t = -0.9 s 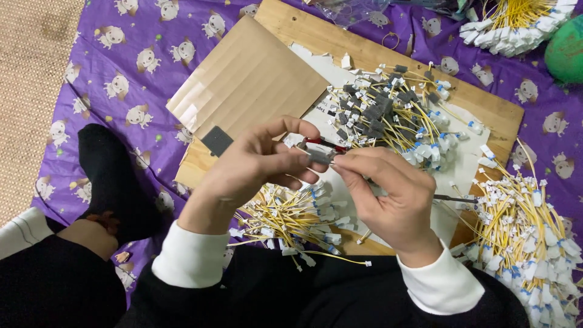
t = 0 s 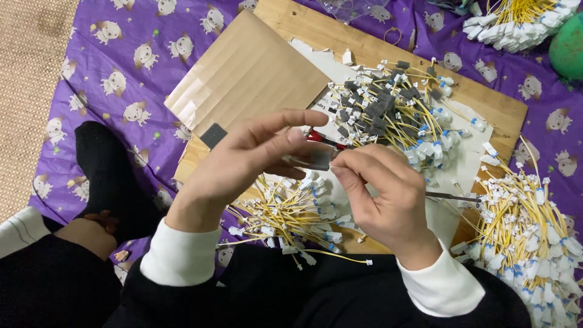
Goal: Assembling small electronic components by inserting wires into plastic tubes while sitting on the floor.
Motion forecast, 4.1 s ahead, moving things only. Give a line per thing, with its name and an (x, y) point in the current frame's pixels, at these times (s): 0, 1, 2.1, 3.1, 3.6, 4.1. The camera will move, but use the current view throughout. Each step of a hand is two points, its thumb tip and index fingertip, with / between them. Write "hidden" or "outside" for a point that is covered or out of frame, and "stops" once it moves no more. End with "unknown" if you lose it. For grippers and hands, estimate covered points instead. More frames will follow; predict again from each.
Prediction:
gray foam piece: (318, 159) (320, 171) hidden hidden hidden hidden
gray foam piece: hidden hidden hidden hidden (206, 134) (322, 153)
left hand: (302, 135)/(325, 124) (328, 180)/(336, 141) (309, 113)/(299, 105) (219, 145)/(208, 135) (219, 145)/(203, 135) (318, 159)/(319, 156)
right hand: (338, 164)/(336, 166) (342, 167)/(338, 170) (339, 140)/(328, 132) (342, 153)/(335, 139) (341, 154)/(335, 141) (340, 153)/(332, 143)

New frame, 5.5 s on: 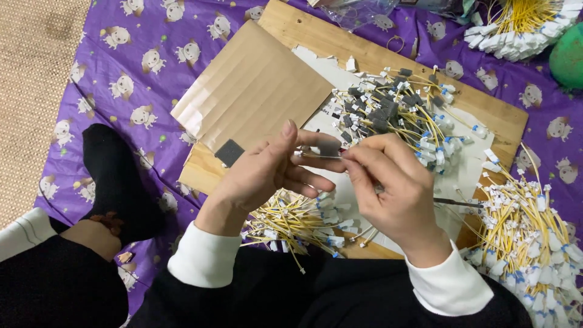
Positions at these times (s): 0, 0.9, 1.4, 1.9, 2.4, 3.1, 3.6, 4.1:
yellow wire with white connectors: (343, 157) (339, 163) (337, 166) (346, 173) (340, 174) hidden hidden hidden
gray foam piece: (328, 150) (328, 163) (325, 160) (339, 171) (326, 173) hidden hidden hidden
yellow wire with white connectors: hidden hidden hidden hidden hidden (391, 208) (343, 164) (341, 147)
left hand: (289, 120)/(336, 144) (322, 167)/(322, 159) (313, 140)/(329, 135) (336, 187)/(343, 154) (334, 181)/(336, 156) (375, 253)/(365, 233) (338, 159)/(343, 157) (300, 118)/(298, 127)
right hand: (350, 155)/(344, 156) (349, 160)/(344, 163) (346, 161)/(342, 166) (352, 172)/(354, 183) (345, 177)/(343, 173) (423, 115)/(423, 101) (340, 175)/(323, 158) (347, 154)/(339, 139)

